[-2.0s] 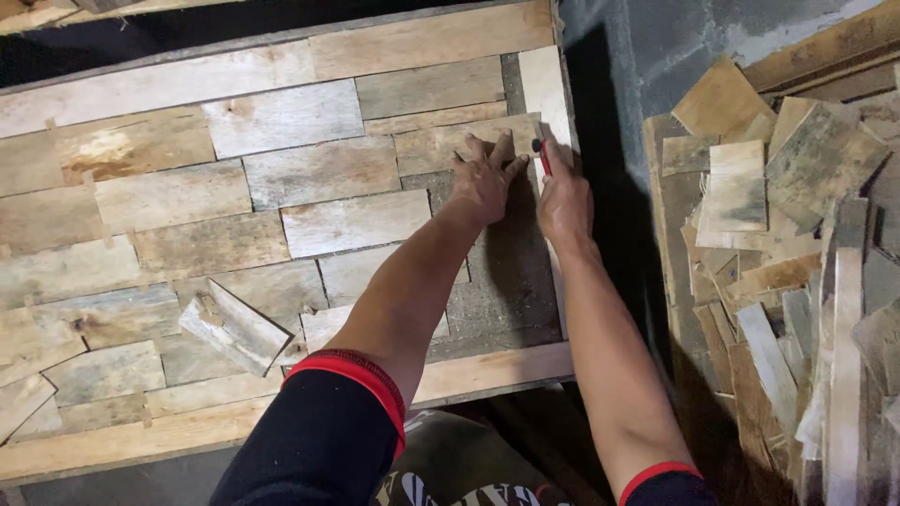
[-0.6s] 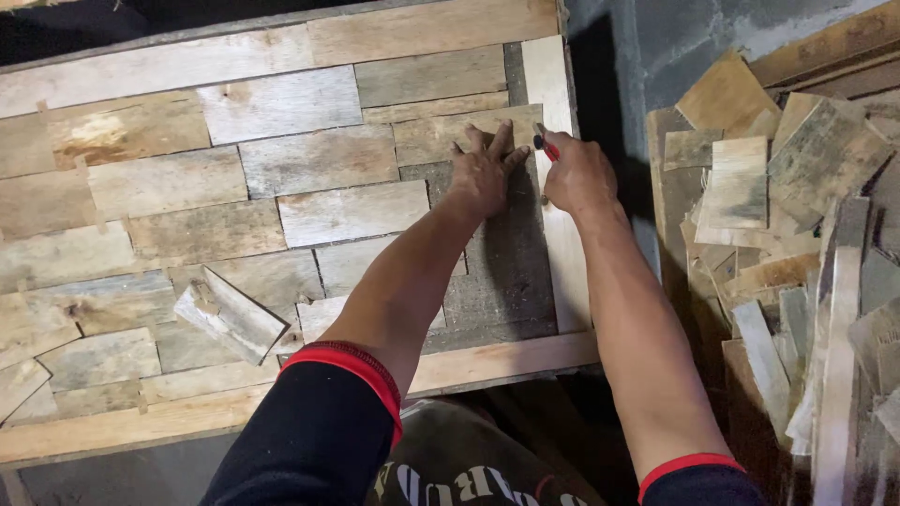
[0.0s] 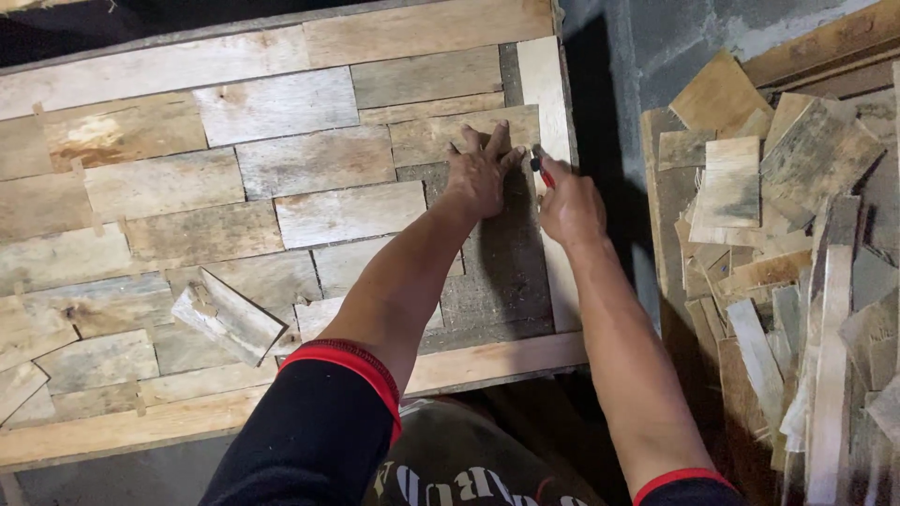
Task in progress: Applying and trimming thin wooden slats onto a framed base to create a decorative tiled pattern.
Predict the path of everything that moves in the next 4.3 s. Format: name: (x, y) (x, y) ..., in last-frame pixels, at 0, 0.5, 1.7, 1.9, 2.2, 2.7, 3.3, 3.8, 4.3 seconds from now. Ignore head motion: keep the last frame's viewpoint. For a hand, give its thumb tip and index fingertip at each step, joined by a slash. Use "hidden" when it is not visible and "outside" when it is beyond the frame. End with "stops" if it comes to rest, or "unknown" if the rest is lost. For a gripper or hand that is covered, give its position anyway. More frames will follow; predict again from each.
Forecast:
red utility knife: (544, 173) (543, 209) (555, 318) (547, 319) (543, 303) (510, 233) (509, 226) (510, 220) (502, 239)
wide tan wooden slat: (464, 135) (463, 141) (463, 191) (454, 206) (453, 205) (442, 202) (442, 194) stops
left hand: (496, 197)/(520, 146) (493, 178)/(522, 147) (469, 222)/(481, 180) (463, 235)/(474, 199) (458, 236)/(461, 200) (471, 255)/(493, 216) (487, 219)/(492, 192) (483, 216)/(490, 189) (478, 211)/(488, 189)
right hand: (551, 192)/(546, 157) (547, 229)/(553, 188) (549, 331)/(562, 303) (547, 336)/(557, 302) (537, 320)/(554, 286) (506, 255)/(525, 216) (509, 246)/(521, 208) (512, 241)/(517, 206) (505, 258)/(506, 223)

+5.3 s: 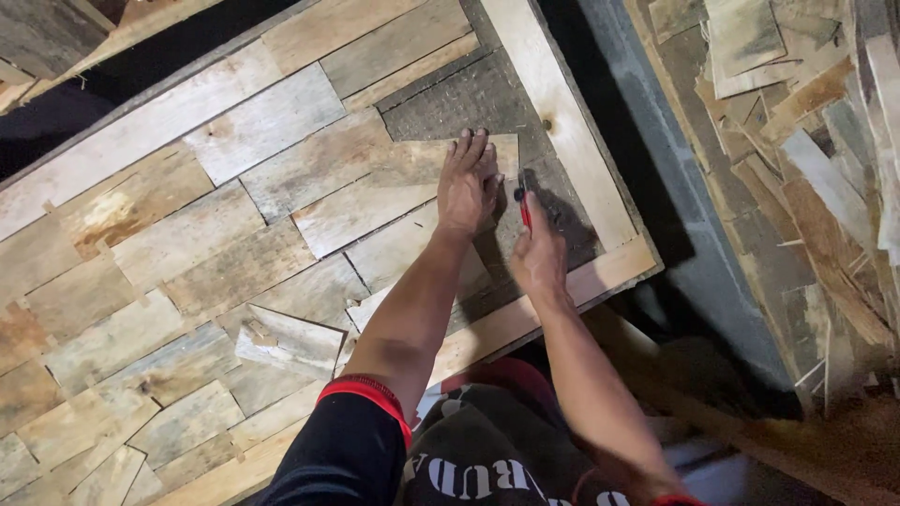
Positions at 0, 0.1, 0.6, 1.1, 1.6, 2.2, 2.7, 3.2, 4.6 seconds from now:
red utility knife: (525, 209) (518, 194) (513, 173) (518, 164) (519, 198) (527, 231) (527, 271) (526, 295) (526, 295)
wide tan wooden slat: (446, 160) (447, 159) (442, 160) (444, 159) (443, 159) (437, 159) (446, 171) (457, 185) (493, 135)
left hand: (495, 177)/(491, 144) (496, 177)/(492, 142) (493, 176)/(490, 144) (495, 175)/(491, 145) (493, 177)/(492, 147) (492, 177)/(488, 142) (458, 192)/(455, 160) (399, 218)/(362, 189) (407, 185)/(406, 159)
right hand: (524, 231)/(533, 191) (519, 215)/(527, 174) (514, 192)/(520, 153) (523, 183)/(516, 153) (526, 216)/(519, 182) (518, 263)/(531, 247) (528, 232)/(547, 221) (517, 206)/(522, 187) (552, 130)/(565, 103)

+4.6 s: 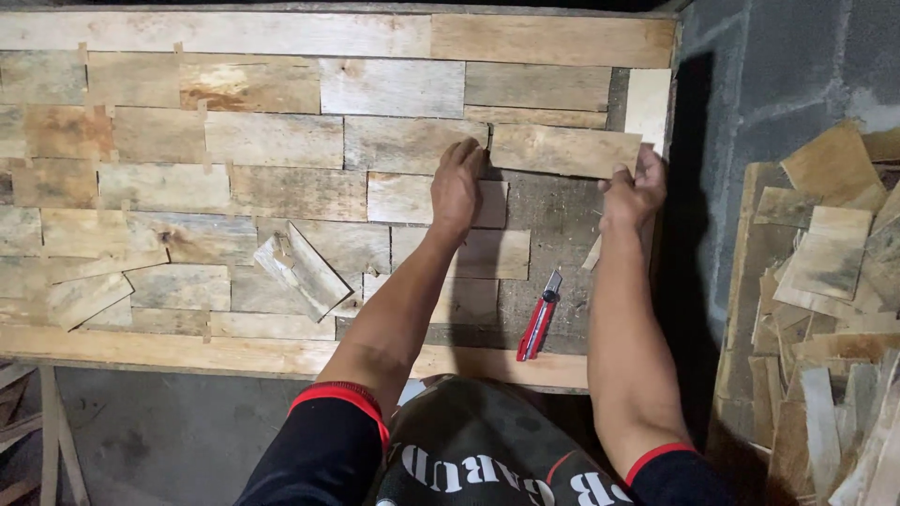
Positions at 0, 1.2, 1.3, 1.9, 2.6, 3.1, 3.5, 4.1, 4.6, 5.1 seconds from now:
wide tan wooden slat: (565, 150) (549, 138) (548, 137) (549, 134) (547, 138) (545, 140) stops
right hand: (620, 165)/(642, 145) (602, 152)/(623, 129) (599, 152)/(622, 129) (589, 153)/(625, 117) (589, 162)/(615, 112) (589, 164)/(613, 117) (588, 165)/(610, 115) (587, 166)/(609, 114) (584, 161)/(607, 112) (578, 163)/(601, 114)

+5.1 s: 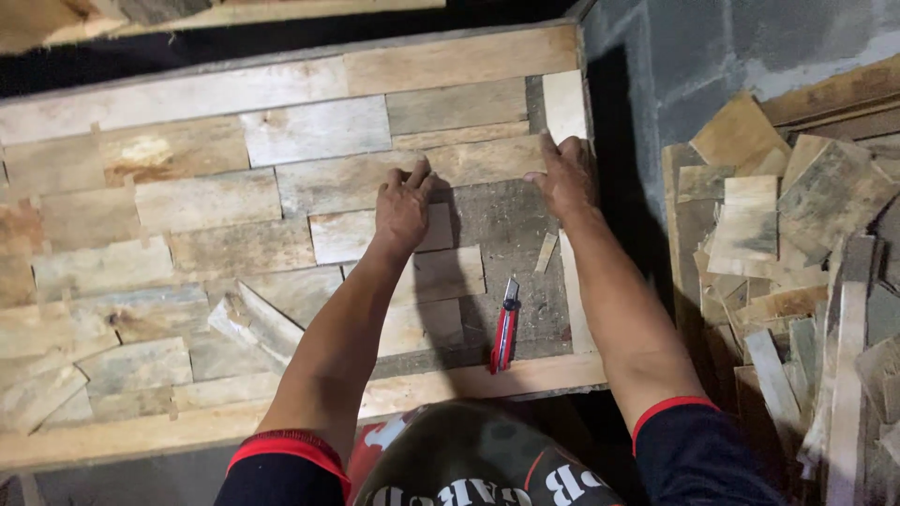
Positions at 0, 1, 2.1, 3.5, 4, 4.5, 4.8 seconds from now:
wide tan wooden slat: (489, 162) (502, 148) (490, 153) stops
long narrow wooden strip: (63, 357) (63, 357) (63, 357) (63, 357) (63, 357) (60, 344) (81, 347)
small wood sliver: (546, 253) (546, 253) (590, 264) (194, 386) hidden hidden hidden
left hand: (423, 195)/(437, 176) (435, 183)/(459, 154) (464, 245)/(467, 238) (184, 394)/(182, 383) (164, 386)/(159, 379) (112, 339)/(108, 323) (122, 345)/(121, 339)
right hand: (528, 180)/(544, 133) (573, 225)/(574, 202) (579, 262)/(587, 252) unknown

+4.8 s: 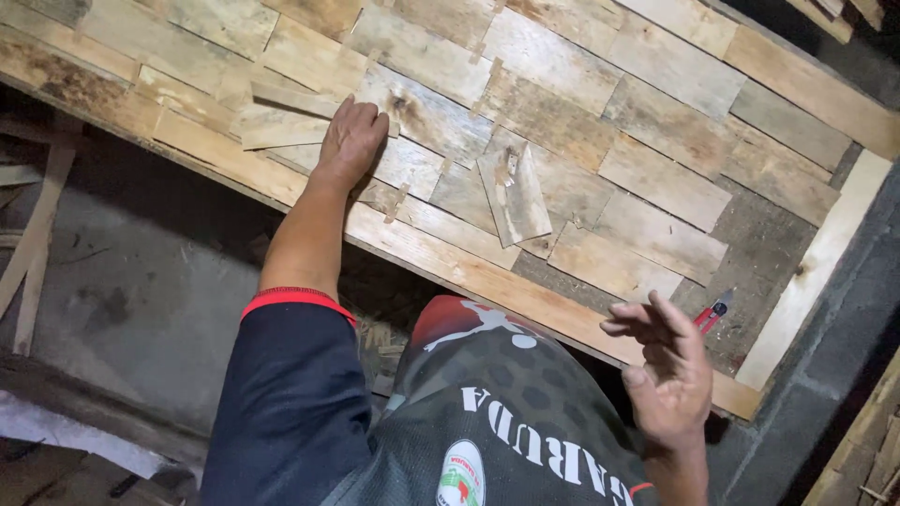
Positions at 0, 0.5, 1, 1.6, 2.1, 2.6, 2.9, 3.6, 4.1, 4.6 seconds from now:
red utility knife: (707, 319) (707, 319) (707, 319) (707, 319) (707, 319) (707, 319) (707, 319) (707, 319) (707, 319) (690, 294)
long narrow wooden strip: (321, 108) (487, 197) (612, 224) (651, 237) (663, 239) (693, 239) (732, 222) (739, 206) (709, 231) (692, 226)
left hand: (376, 131)/(380, 125) (522, 219)/(541, 208) (619, 275)/(654, 261) (673, 229)/(673, 228) (677, 231)/(675, 230) (692, 228)/(685, 227) (684, 223)/(691, 203) (672, 213)/(690, 192) (725, 230)/(711, 232) (708, 225)/(705, 217)
right hand: (630, 368)/(658, 295) (589, 270)/(607, 240) (623, 294)/(619, 283) (641, 300)/(637, 292) (658, 299)/(669, 294) (723, 278)/(722, 275) (765, 252)/(773, 254) (777, 228)/(790, 231) (715, 286)/(721, 289) (676, 305)/(694, 303)

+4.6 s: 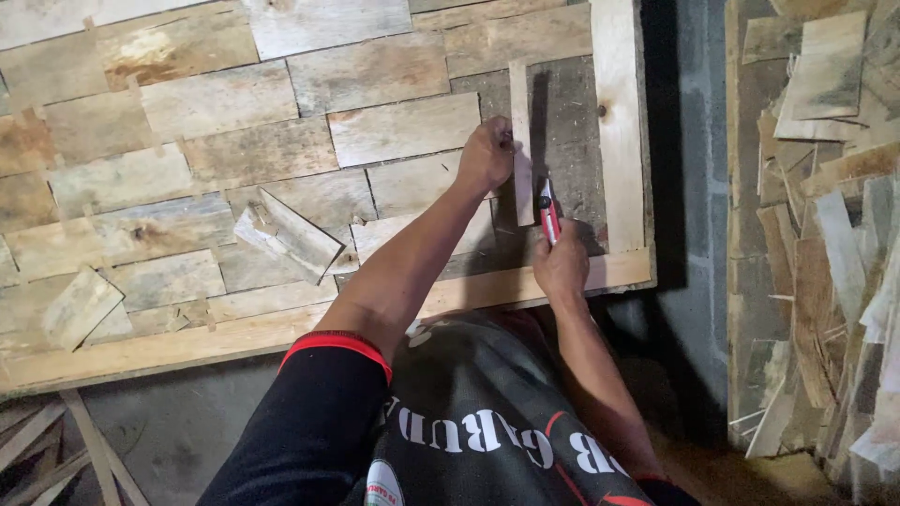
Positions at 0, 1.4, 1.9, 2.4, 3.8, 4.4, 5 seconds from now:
red utility knife: (550, 218) (544, 125) (542, 126) (543, 126) (544, 130) (543, 156) (538, 167)
left hand: (518, 143)/(512, 136) (518, 210)/(524, 183) (517, 212)/(522, 185) (515, 213)/(521, 186) (515, 209)/(524, 182) stops
right hand: (541, 237)/(561, 222) (540, 149)/(557, 110) (539, 149)/(554, 110) (541, 144)/(552, 110) (541, 161)/(551, 122) (543, 180)/(549, 140) (538, 193)/(546, 154)

